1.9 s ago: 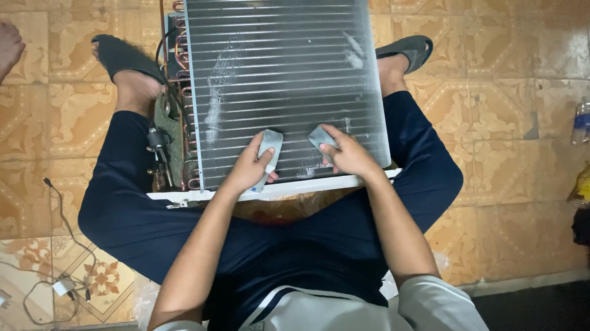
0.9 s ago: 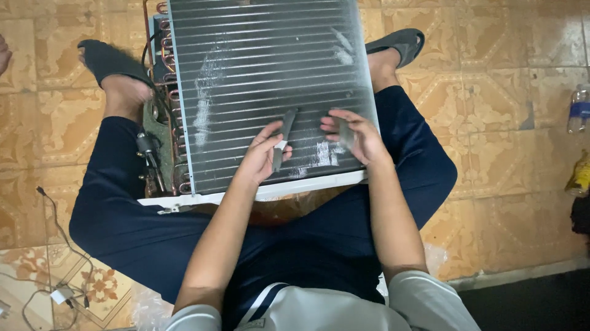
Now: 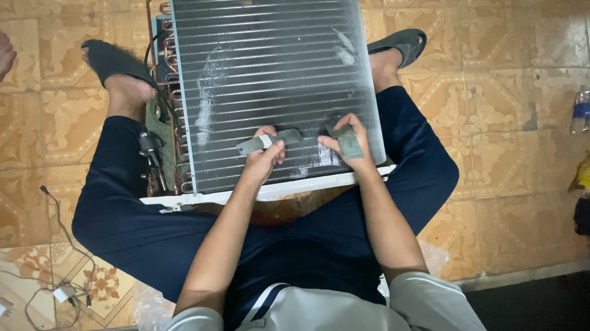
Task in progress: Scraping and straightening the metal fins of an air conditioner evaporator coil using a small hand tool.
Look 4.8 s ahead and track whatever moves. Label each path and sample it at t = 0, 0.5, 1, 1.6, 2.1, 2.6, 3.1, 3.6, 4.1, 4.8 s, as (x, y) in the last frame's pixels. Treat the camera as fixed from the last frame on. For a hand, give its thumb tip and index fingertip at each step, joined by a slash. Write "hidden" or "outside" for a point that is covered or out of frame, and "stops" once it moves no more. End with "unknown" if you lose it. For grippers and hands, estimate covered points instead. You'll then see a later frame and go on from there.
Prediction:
gray metal scraper with white band and blue mark: (268, 142) (270, 140) (267, 134) (281, 136) (286, 136) (288, 138) stops
plain gray metal scraper: (346, 141) (337, 144) (343, 129) (349, 131) (343, 131) (340, 133) (333, 133) (340, 130) (336, 131) (334, 133)
left hand: (283, 139)/(276, 133) (277, 133)/(279, 123) (286, 133)/(277, 117) (303, 131)/(302, 134) (299, 137)/(301, 122) (305, 140)/(300, 127) stops
right hand: (319, 140)/(337, 131) (309, 145)/(326, 135) (323, 132)/(328, 114) (328, 125)/(328, 113) (318, 129)/(319, 127) (318, 130)/(318, 117) (314, 133)/(314, 120) (319, 127)/(317, 119) (318, 130)/(316, 123) (315, 133)/(313, 124)

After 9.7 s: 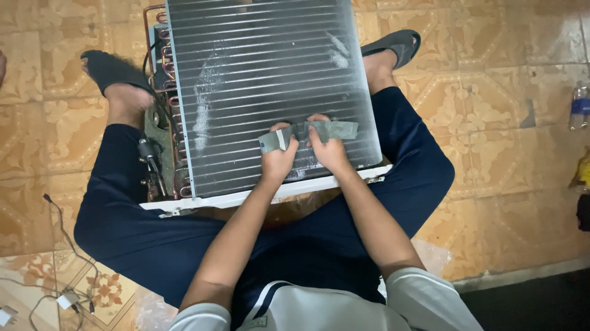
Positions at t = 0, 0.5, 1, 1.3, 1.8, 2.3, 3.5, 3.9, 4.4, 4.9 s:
right hand: (311, 128)/(308, 122) (306, 131)/(303, 124) (305, 131)/(303, 123) (306, 132)/(304, 123) (305, 133)/(303, 124) (305, 133)/(303, 124) (320, 124)/(318, 115) (317, 132)/(316, 117) (315, 131)/(314, 116) (318, 122)/(317, 106)

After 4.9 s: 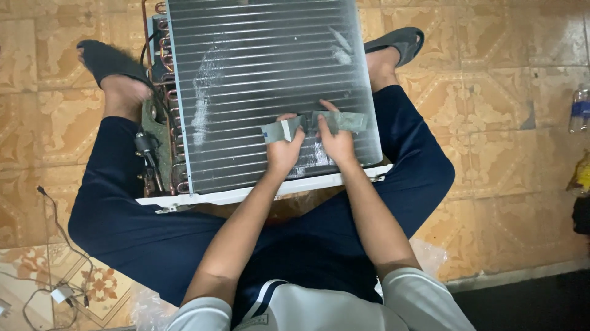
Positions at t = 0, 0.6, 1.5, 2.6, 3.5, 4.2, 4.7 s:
gray metal scraper with white band and blue mark: (284, 130) (290, 130) (291, 131) (284, 130) (295, 131) (276, 129) (255, 136)
left hand: (300, 131)/(295, 119) (306, 132)/(301, 121) (306, 133)/(302, 121) (299, 129)/(296, 119) (308, 130)/(304, 118) (292, 127)/(287, 116) (270, 134)/(265, 121)

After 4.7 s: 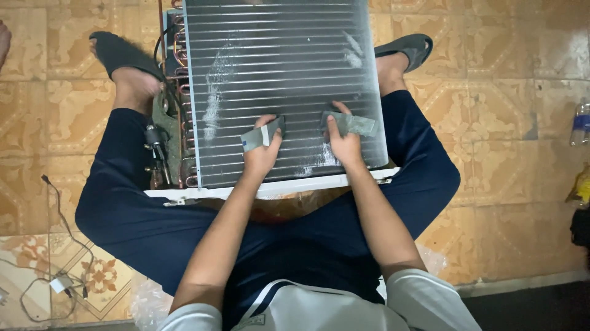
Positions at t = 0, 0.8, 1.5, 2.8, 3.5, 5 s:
gray metal scraper with white band and blue mark: (264, 134) (291, 136) (294, 132) (293, 135) (276, 146) (287, 142)
plain gray metal scraper: (349, 124) (347, 124) (351, 123) (353, 128) (357, 135) (344, 134)
left hand: (279, 133)/(275, 120) (305, 130)/(306, 120) (309, 128)/(307, 118) (307, 135)/(304, 125) (293, 145)/(292, 135) (301, 143)/(300, 130)
right hand: (327, 119)/(330, 103) (325, 121)/(331, 104) (332, 117)/(335, 103) (335, 120)/(336, 110) (336, 130)/(339, 114) (321, 135)/(325, 116)

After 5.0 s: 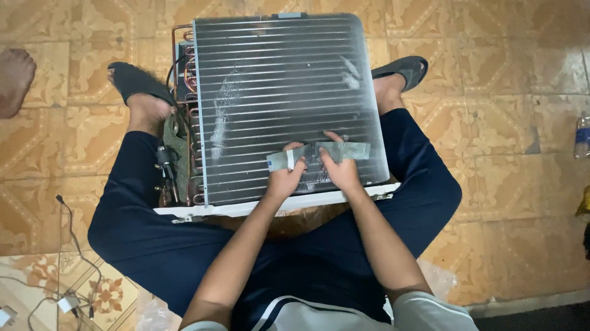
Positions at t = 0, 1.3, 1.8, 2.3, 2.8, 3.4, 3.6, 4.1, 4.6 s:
gray metal scraper with white band and blue mark: (289, 158) (295, 154) (294, 154) (300, 152) (302, 153) (303, 153) (297, 153) (280, 150) (294, 152)
left hand: (302, 159)/(301, 147) (311, 152)/(307, 139) (309, 153)/(308, 140) (313, 152)/(310, 141) (314, 153)/(313, 142) (315, 154)/(314, 143) (311, 154)/(310, 141) (293, 150)/(290, 139) (307, 152)/(305, 139)
right hand: (321, 152)/(325, 134) (322, 144)/(327, 128) (328, 142)/(329, 127) (327, 142)/(326, 128) (324, 145)/(323, 132) (325, 145)/(323, 131) (326, 144)/(326, 128) stops

